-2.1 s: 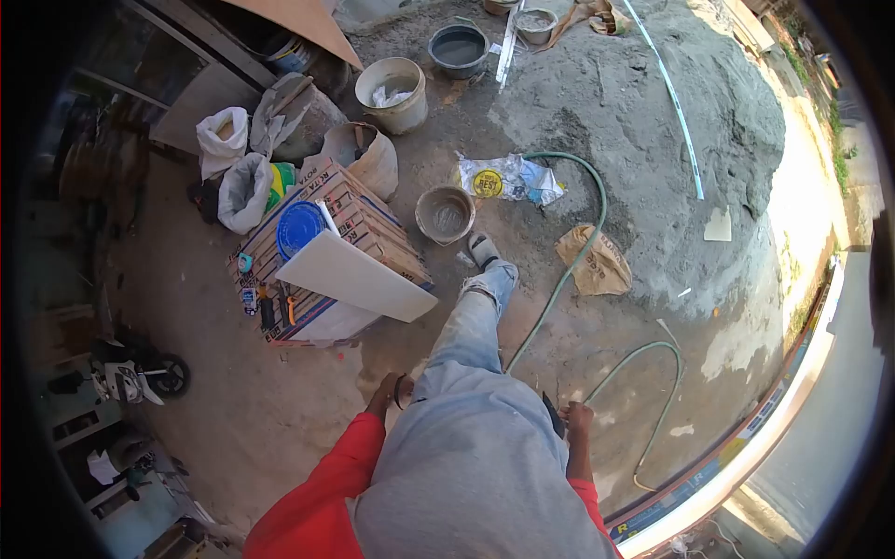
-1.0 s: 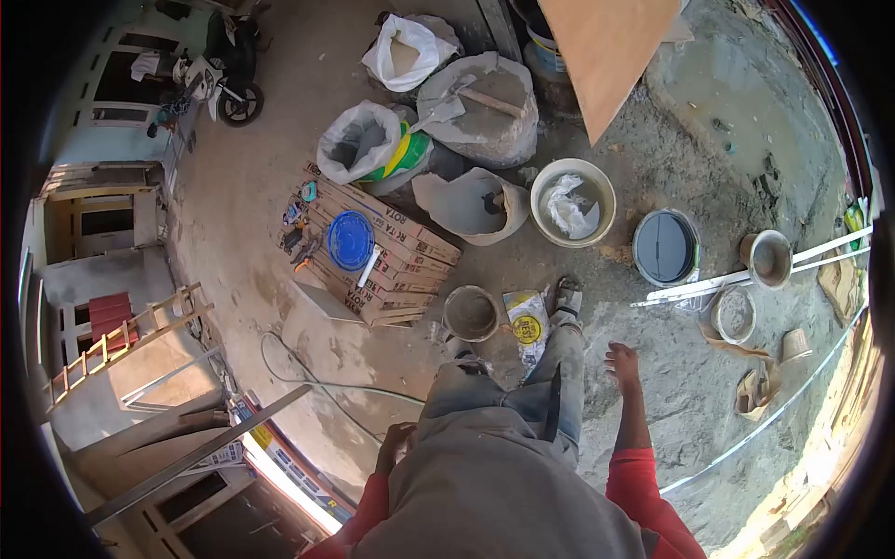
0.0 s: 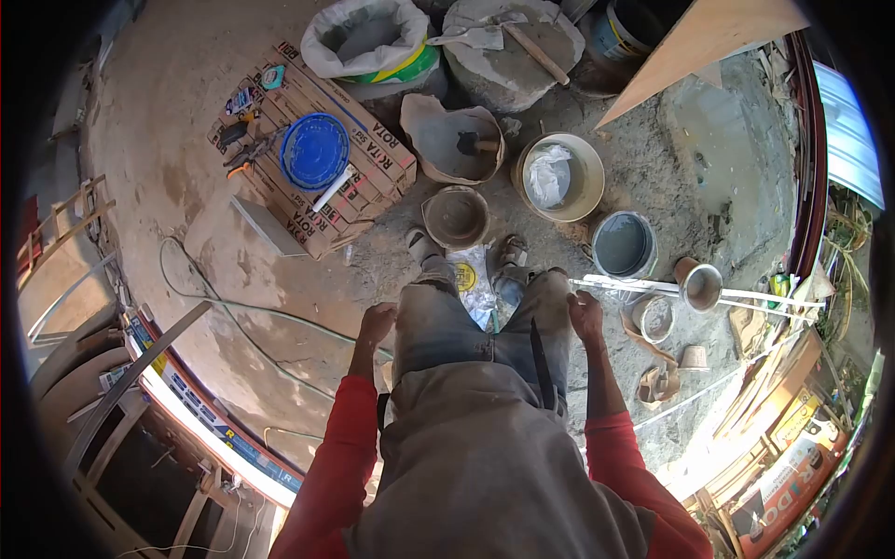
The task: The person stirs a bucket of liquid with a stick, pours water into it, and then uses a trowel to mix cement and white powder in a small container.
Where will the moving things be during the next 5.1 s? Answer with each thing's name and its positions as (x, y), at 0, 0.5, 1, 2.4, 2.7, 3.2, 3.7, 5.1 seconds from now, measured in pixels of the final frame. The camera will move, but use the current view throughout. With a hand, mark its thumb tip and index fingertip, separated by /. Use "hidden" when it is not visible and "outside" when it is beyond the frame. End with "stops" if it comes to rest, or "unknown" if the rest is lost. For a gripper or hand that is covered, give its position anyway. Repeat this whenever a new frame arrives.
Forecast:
small cement-stained bucket with wire handle: (456, 217) (456, 217) (456, 217) (498, 249) (554, 243) (542, 241) (470, 274) (358, 451)
left hand: (396, 310)/(397, 306) (428, 298)/(407, 305) (433, 286)/(416, 292) (507, 256)/(507, 269) (563, 254)/(559, 268) (561, 254)/(558, 259) (480, 290)/(476, 292) (330, 484)/(334, 468)
right hand: (568, 297)/(576, 292) (468, 156)/(470, 153) (543, 272)/(551, 264) (563, 306)/(581, 296) (585, 258)/(582, 254) (575, 262)/(570, 263) (549, 301)/(558, 295) (493, 263)/(503, 264)

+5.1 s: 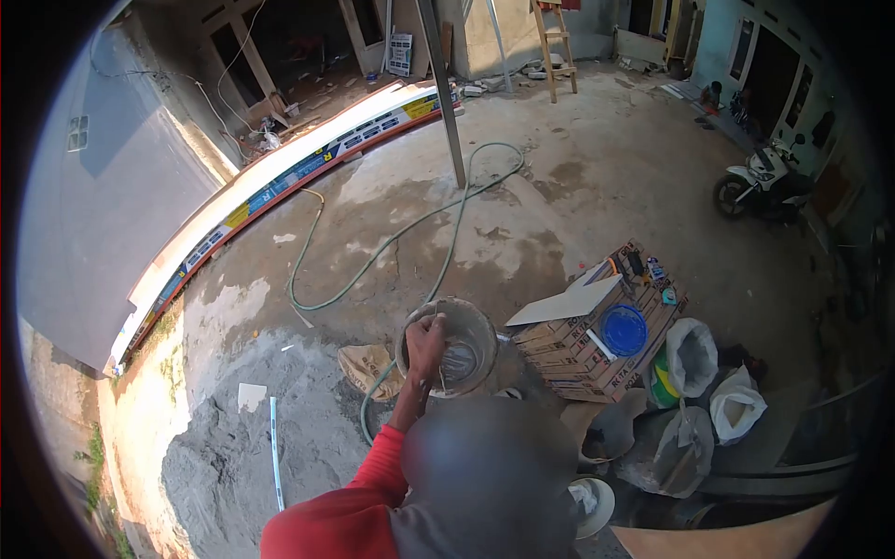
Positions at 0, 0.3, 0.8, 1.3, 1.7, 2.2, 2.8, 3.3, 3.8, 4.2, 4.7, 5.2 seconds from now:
small cement-stained bucket with wire handle: (450, 348) (452, 341) (460, 335) (468, 335) (523, 350) (578, 355) (584, 363) (567, 377) (547, 375) (552, 357) (565, 352) (560, 383)
left hand: (443, 316)/(449, 323) (443, 313)/(447, 318) (453, 310)/(458, 315) (468, 311)/(472, 320) (529, 329)/(530, 339) (601, 341)/(599, 346) (609, 350)/(605, 355) (583, 363)/(582, 369) (563, 355)/(562, 363) (567, 340)/(560, 350) (577, 333)/(573, 342) (585, 376)/(584, 373)
right hand: (566, 462)/(563, 469) (564, 465)/(561, 472) (563, 471)/(560, 477) (562, 476)/(559, 482) (586, 452)/(581, 452) (612, 405)/(601, 402) (613, 418)/(603, 414) (610, 422)/(597, 422) (598, 413)/(586, 414) (595, 390)/(587, 391) (600, 378)/(592, 380) (595, 412)/(588, 416)

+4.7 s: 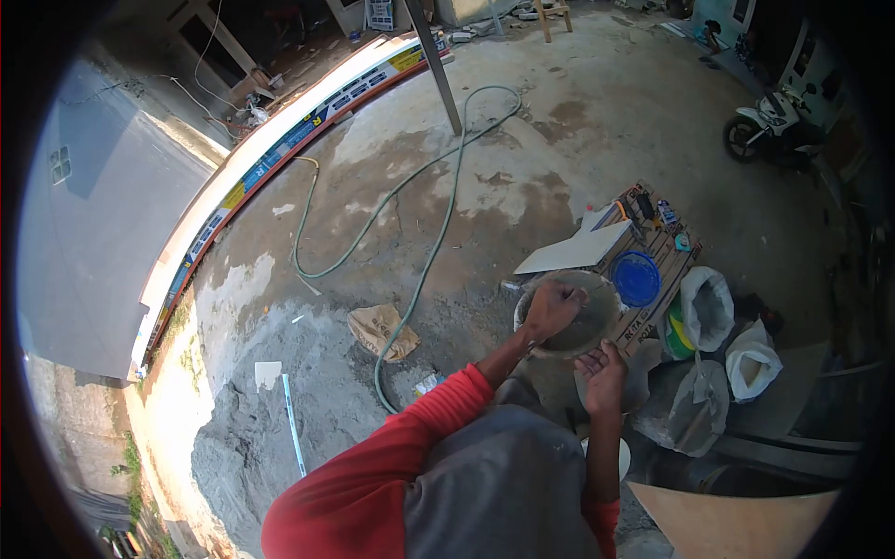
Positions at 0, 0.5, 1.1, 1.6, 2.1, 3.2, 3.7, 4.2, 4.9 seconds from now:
small cement-stained bucket with wire handle: (569, 313) (565, 346) (557, 315) (567, 316) (566, 314) (601, 402) (546, 497) (536, 502) (532, 407)
left hand: (582, 294)/(578, 303) (593, 339)/(592, 335) (577, 286)/(574, 291) (592, 279)/(586, 283) (590, 279)/(585, 285) (643, 425)/(638, 426) (573, 534)/(568, 531) (547, 539)/(542, 537) (540, 428)/(538, 426)
right hand: (608, 342)/(601, 343) (605, 375)/(598, 378) (592, 344)/(590, 345) (600, 350)/(596, 350) (599, 349)/(594, 349) (610, 470)/(610, 460) (527, 540)/(531, 534) (510, 551)/(505, 545) (497, 485)/(491, 486)

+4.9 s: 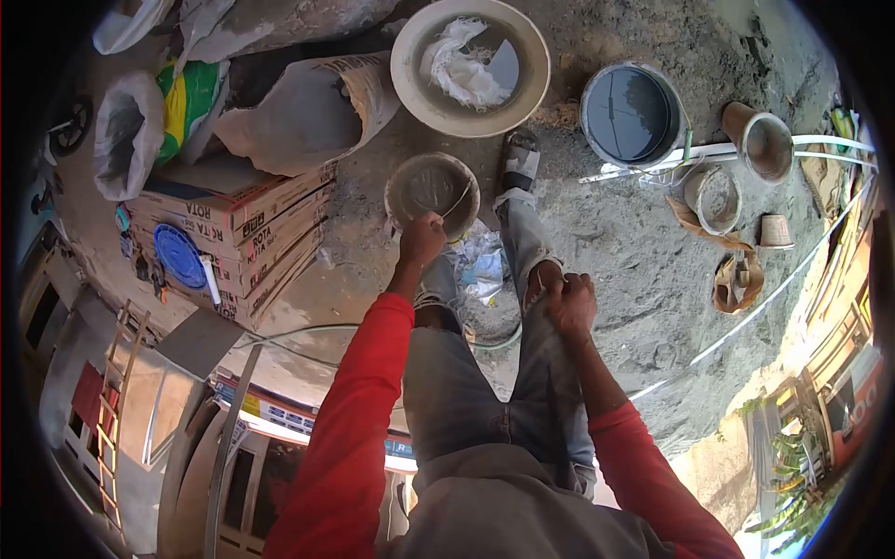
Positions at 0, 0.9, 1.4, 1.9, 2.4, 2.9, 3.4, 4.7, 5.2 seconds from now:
black water bucket with yellow-green handle: (632, 116) (632, 116) (635, 115) (630, 179) (495, 274) (442, 294) (447, 297) (473, 309) (591, 226)
left hand: (440, 224)/(440, 220) (423, 376)/(414, 388) (484, 374)/(461, 390) (485, 339)/(478, 332) (483, 335)/(487, 328) (464, 349)/(463, 341) (472, 355)/(472, 346) (470, 363)/(473, 358) (451, 366)/(447, 361)
right hand: (558, 282)/(564, 279) (666, 201)/(685, 190) (661, 137)/(661, 145) (659, 226)/(658, 242) (502, 365)/(512, 352) (433, 362)/(444, 353) (436, 357)/(446, 346) (480, 389)/(490, 381) (612, 285)/(615, 283)

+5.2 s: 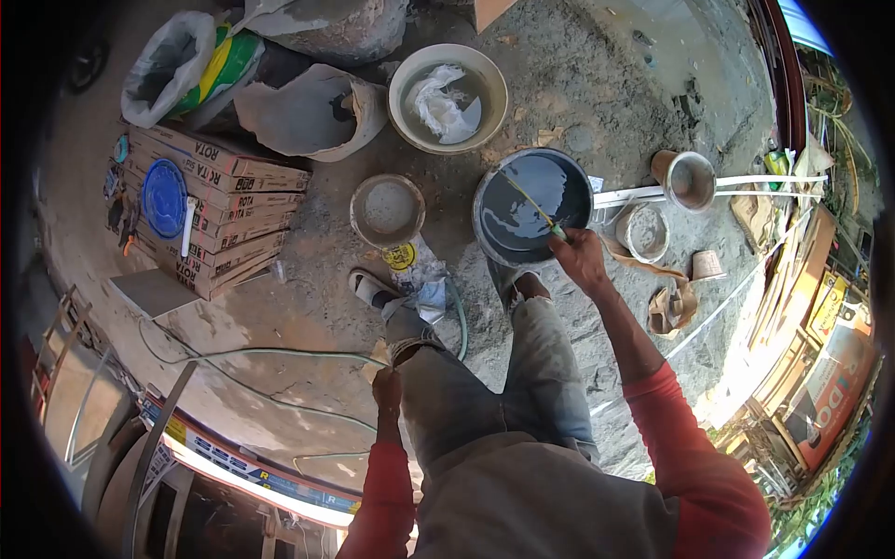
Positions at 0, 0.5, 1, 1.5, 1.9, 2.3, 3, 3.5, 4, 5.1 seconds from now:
black water bucket with yellow-green handle: (533, 207) (560, 151) (550, 144) stops
metal trowel with wooden handle: (343, 106) (343, 106) (343, 106) (335, 110) (338, 97) (350, 107) (325, 130) (307, 124) (339, 164) (405, 208)
left hand: (396, 372)/(392, 368) (415, 371)/(411, 376) (230, 263)/(216, 263) (183, 227)/(173, 240) (179, 224)/(171, 239) (177, 223)/(173, 240) (175, 222)/(172, 238) (176, 223)/(170, 243) (179, 222)/(170, 248) (180, 222)/(173, 241)
right hand: (552, 239)/(554, 246) (581, 159)/(581, 170) (589, 146)/(595, 139) (334, 117)/(331, 108) (328, 110)/(321, 98) (340, 122)/(343, 115) (310, 136)/(319, 129) (312, 125)/(307, 119) (356, 174)/(351, 166) (410, 224)/(413, 216)

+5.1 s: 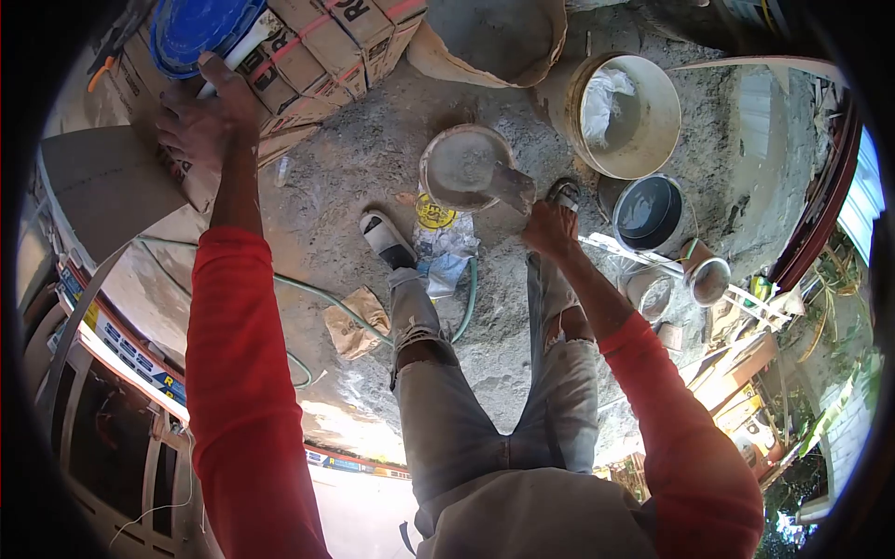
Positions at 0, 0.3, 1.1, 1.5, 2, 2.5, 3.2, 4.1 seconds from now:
metal trowel with wooden handle: (513, 189) (527, 66) (481, 46) (477, 52) (453, 29) (511, 11) (489, 184) (532, 63)
right hand: (534, 223)/(537, 214) (586, 135)/(585, 121) (482, 61)/(491, 62) (479, 72)/(488, 70) (497, 51)/(490, 49) (558, 62)/(553, 58) (512, 217)/(516, 217) (593, 133)/(588, 117)

